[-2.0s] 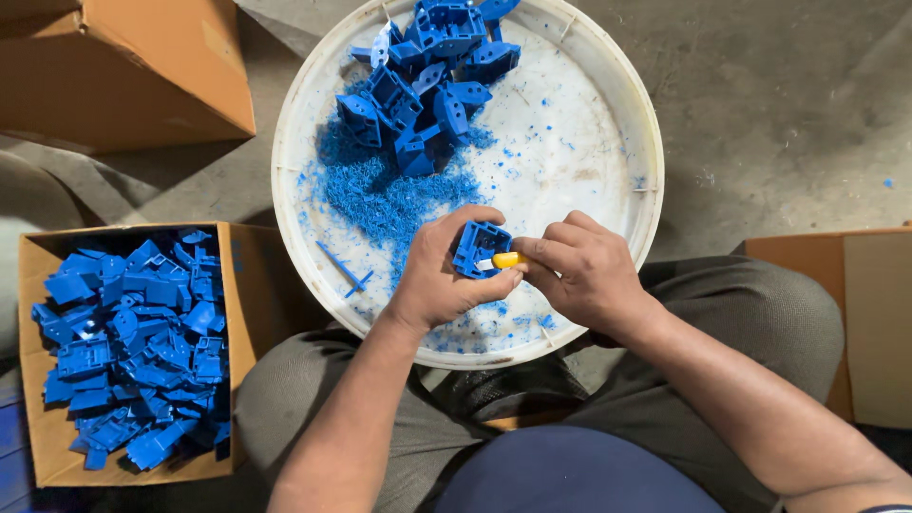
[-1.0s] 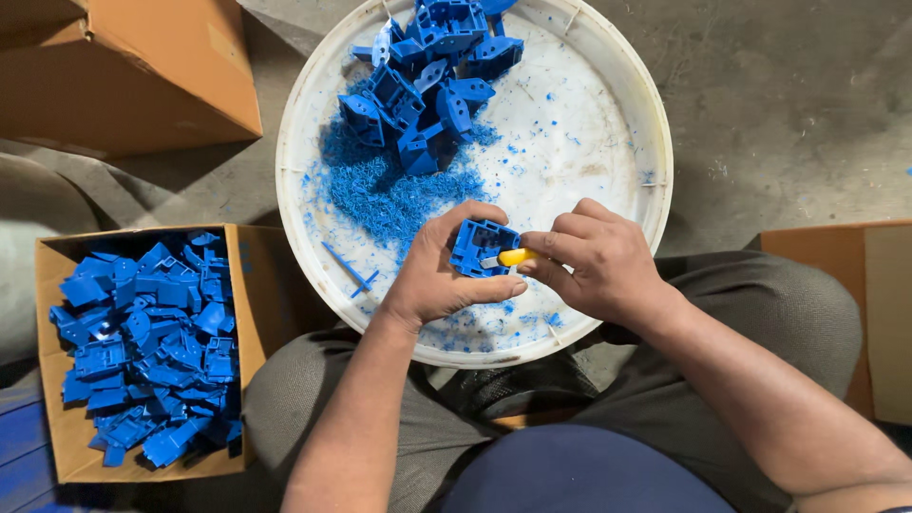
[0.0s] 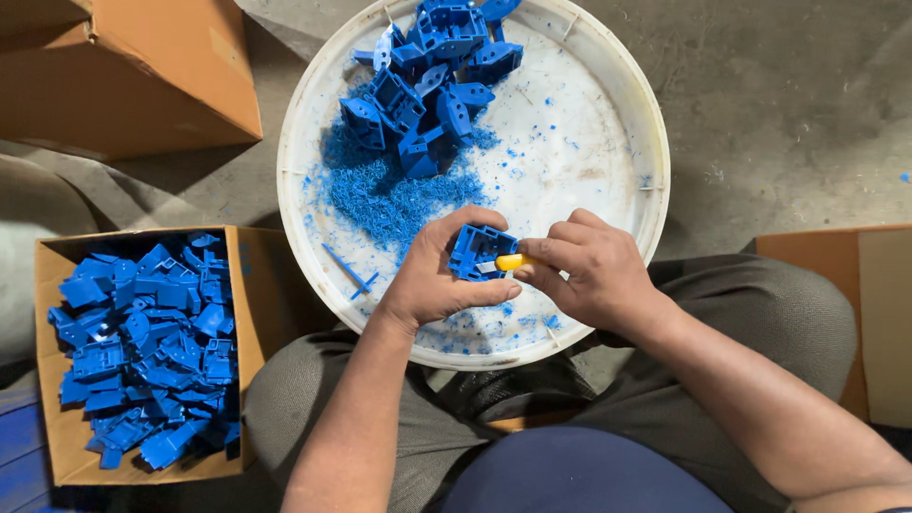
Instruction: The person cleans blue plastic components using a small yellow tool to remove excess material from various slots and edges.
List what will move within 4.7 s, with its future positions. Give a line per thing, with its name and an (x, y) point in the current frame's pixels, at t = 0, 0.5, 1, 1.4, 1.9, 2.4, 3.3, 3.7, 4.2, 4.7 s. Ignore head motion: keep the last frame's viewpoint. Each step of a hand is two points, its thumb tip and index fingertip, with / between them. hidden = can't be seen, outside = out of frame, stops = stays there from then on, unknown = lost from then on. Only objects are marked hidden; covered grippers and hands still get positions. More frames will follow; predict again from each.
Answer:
yellow utility knife: (509, 262) (510, 263) (509, 264) (507, 261) (518, 253) (510, 264) (550, 185) (530, 197) (538, 205) (545, 216)
blue plastic housing: (482, 252) (483, 253) (482, 254) (483, 251) (477, 247) (483, 254) (487, 294) (468, 262) (500, 259) (493, 225)
left hand: (513, 292)/(506, 236) (514, 292)/(506, 238) (514, 291)/(506, 240) (516, 288)/(506, 240) (517, 284)/(499, 231) (516, 289)/(504, 237) (507, 311)/(484, 268) (501, 281)/(464, 242) (508, 293)/(474, 236) (480, 196)/(480, 189)
right hand: (521, 274)/(524, 251) (523, 275)/(523, 249) (523, 277)/(525, 255) (523, 276)/(521, 251) (528, 262)/(524, 250) (520, 273)/(522, 262) (560, 186)/(537, 199) (517, 219)/(505, 210) (512, 229)/(507, 207) (477, 219)/(477, 185)

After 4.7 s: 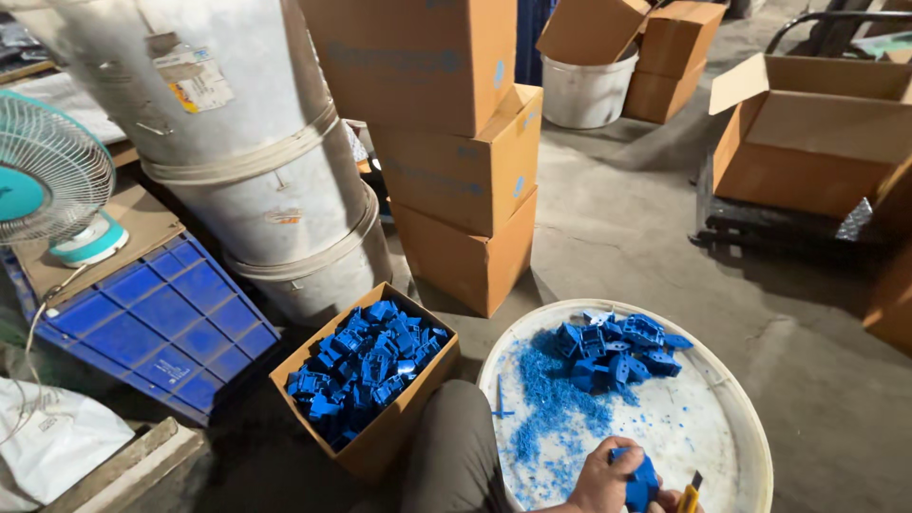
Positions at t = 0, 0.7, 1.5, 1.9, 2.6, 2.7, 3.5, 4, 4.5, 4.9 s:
yellow utility knife: (690, 497) outside outside outside outside outside outside outside outside outside
blue plastic housing: (637, 482) outside (629, 512) outside (623, 511) outside outside stops
left hand: (641, 451)/(640, 450) (638, 502)/(637, 498) (643, 510)/(636, 485) outside/(647, 493) (635, 512)/(624, 491) (630, 507)/(626, 499) outside outside outside outside
right hand: (635, 456)/(646, 438) outside outside outside outside outside outside outside outside outside

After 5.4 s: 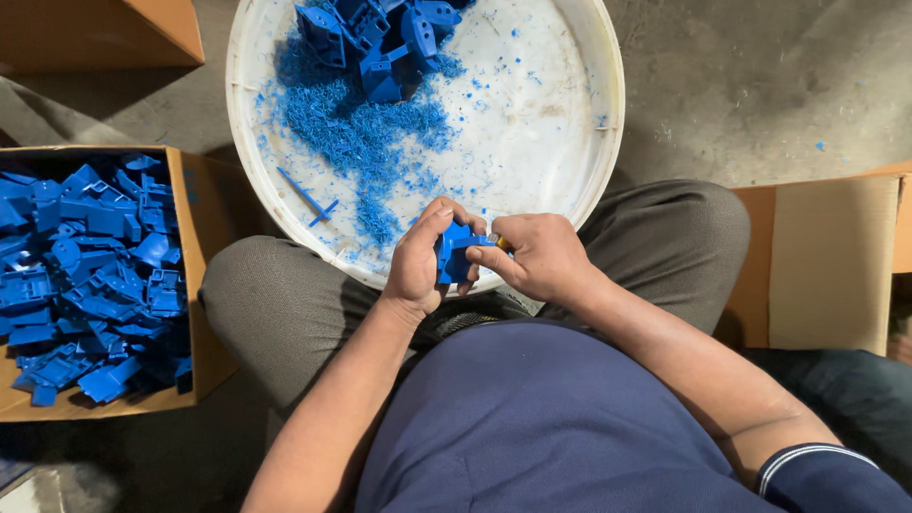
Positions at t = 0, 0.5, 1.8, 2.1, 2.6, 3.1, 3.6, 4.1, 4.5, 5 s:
yellow utility knife: (503, 242) (507, 226) (492, 251) (503, 226) (516, 215) (506, 135) outside (537, 52) (511, 105) (496, 217)
blue plastic housing: (457, 252) (457, 249) (442, 253) (405, 231) outside hidden hidden hidden hidden hidden
blue plastic housing: outside outside outside outside outside outside outside (475, 64) (454, 134) (391, 226)
left hand: (443, 210)/(460, 222) (438, 205)/(458, 218) (425, 198)/(427, 212) (380, 185)/(378, 189) outside (432, 159)/(420, 155) (437, 148)/(418, 139) (439, 158)/(419, 144) (455, 151)/(424, 122) (418, 177)/(431, 158)
right hand: (470, 255)/(508, 253) (478, 251)/(486, 230) (458, 268)/(499, 257) (481, 240)/(495, 232) (489, 228)/(496, 202) (484, 149)/(488, 129) outside (504, 86)/(525, 35) (481, 116)/(497, 110) (478, 192)/(458, 180)

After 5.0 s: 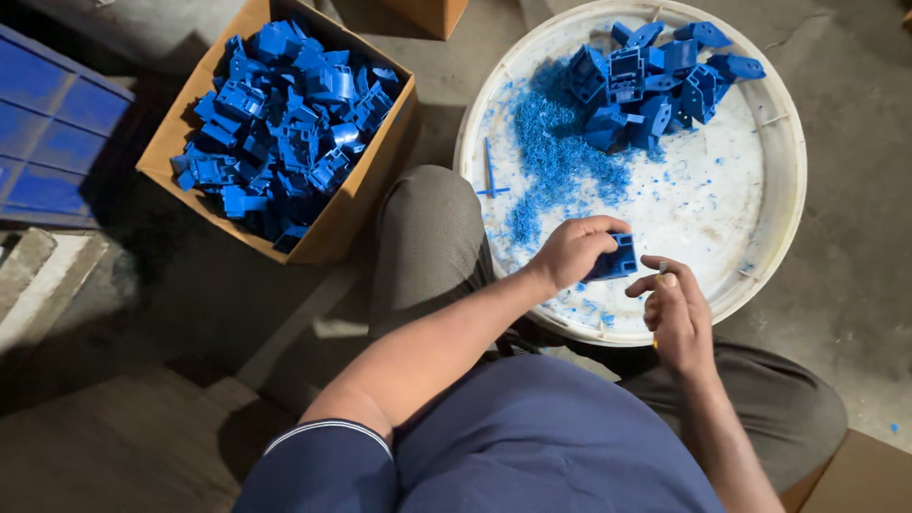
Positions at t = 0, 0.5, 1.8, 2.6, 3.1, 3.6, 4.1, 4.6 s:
yellow utility knife: (660, 306) (658, 299) (640, 310) (674, 301) (670, 293) (671, 292) (668, 299) (656, 311)
blue plastic housing: (611, 256) (655, 278) (653, 286) (681, 272) (676, 277) (680, 278) stops
left hand: (612, 241)/(628, 235) (631, 239)/(639, 241) (635, 256)/(633, 255) (631, 242)/(642, 269) (624, 243)/(634, 260) (632, 243)/(637, 262) (633, 247)/(637, 267) (639, 250)/(627, 277)
right hand: (662, 280)/(646, 263) (618, 315)/(645, 285) (596, 319)/(640, 317) (652, 294)/(650, 298) (624, 303)/(663, 295) (626, 301)/(666, 298) (628, 302)/(666, 300) (627, 305)/(651, 330)

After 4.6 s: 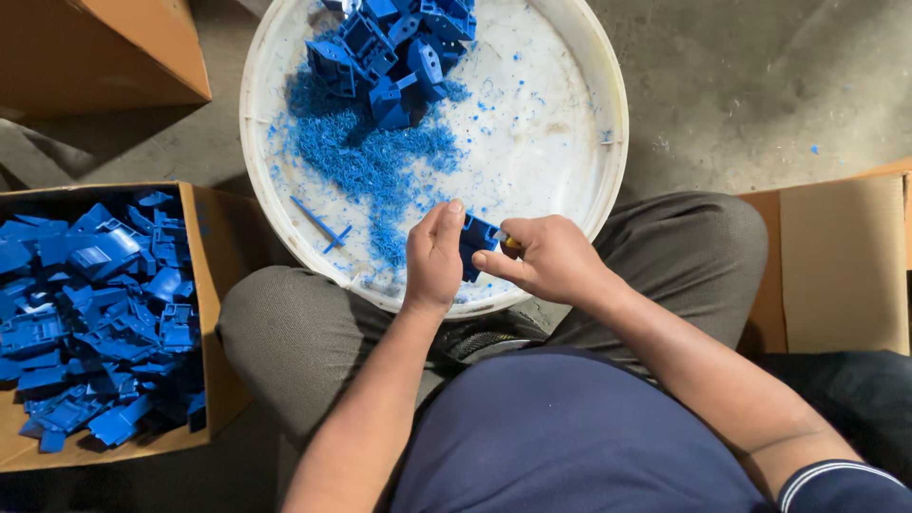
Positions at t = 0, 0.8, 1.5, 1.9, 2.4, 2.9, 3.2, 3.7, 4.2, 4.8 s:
yellow utility knife: (510, 244) (503, 236) (503, 231) (505, 239) (506, 229) (498, 230) (496, 233) (499, 240) stops
blue plastic housing: (477, 244) (478, 232) (469, 217) (471, 219) (470, 223) (472, 243) stops
left hand: (453, 202)/(466, 230) (457, 203)/(461, 232) (460, 229)/(459, 222) (465, 231)/(465, 224) (454, 208)/(464, 208) (465, 206)/(472, 224) (466, 205)/(473, 224) (470, 204)/(474, 225) (463, 200)/(469, 223) (463, 199)/(469, 222)
right hand: (480, 262)/(520, 260) (474, 258)/(511, 243) (470, 257)/(507, 239) (471, 254)/(514, 250) (475, 254)/(503, 230) (468, 292)/(498, 234) (466, 292)/(497, 235) (467, 288)/(501, 241) (465, 283)/(503, 246) (465, 283)/(505, 248)

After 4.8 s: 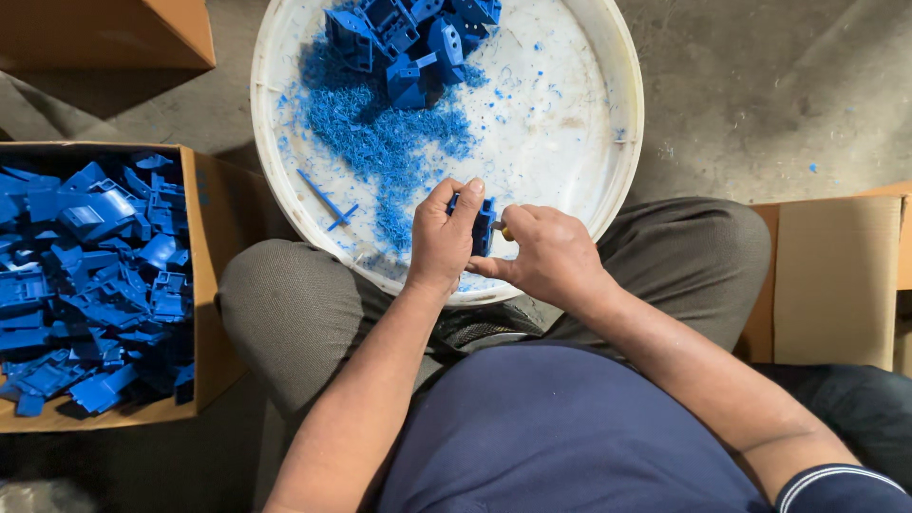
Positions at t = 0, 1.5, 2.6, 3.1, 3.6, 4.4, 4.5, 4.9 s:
blue plastic housing: (480, 227) (463, 211) (472, 221) (472, 234) (466, 221) (472, 223) stops
left hand: (476, 184)/(479, 207) (427, 177)/(441, 187) (449, 185)/(462, 196) (463, 190)/(465, 209) (448, 178)/(449, 207) (455, 178)/(456, 204) (456, 178)/(457, 204) (462, 181)/(459, 205)
right hand: (472, 267)/(514, 236) (476, 255)/(511, 246) (516, 204)/(515, 204) (489, 204)/(501, 206) (484, 266)/(498, 226) (472, 258)/(500, 228) stops

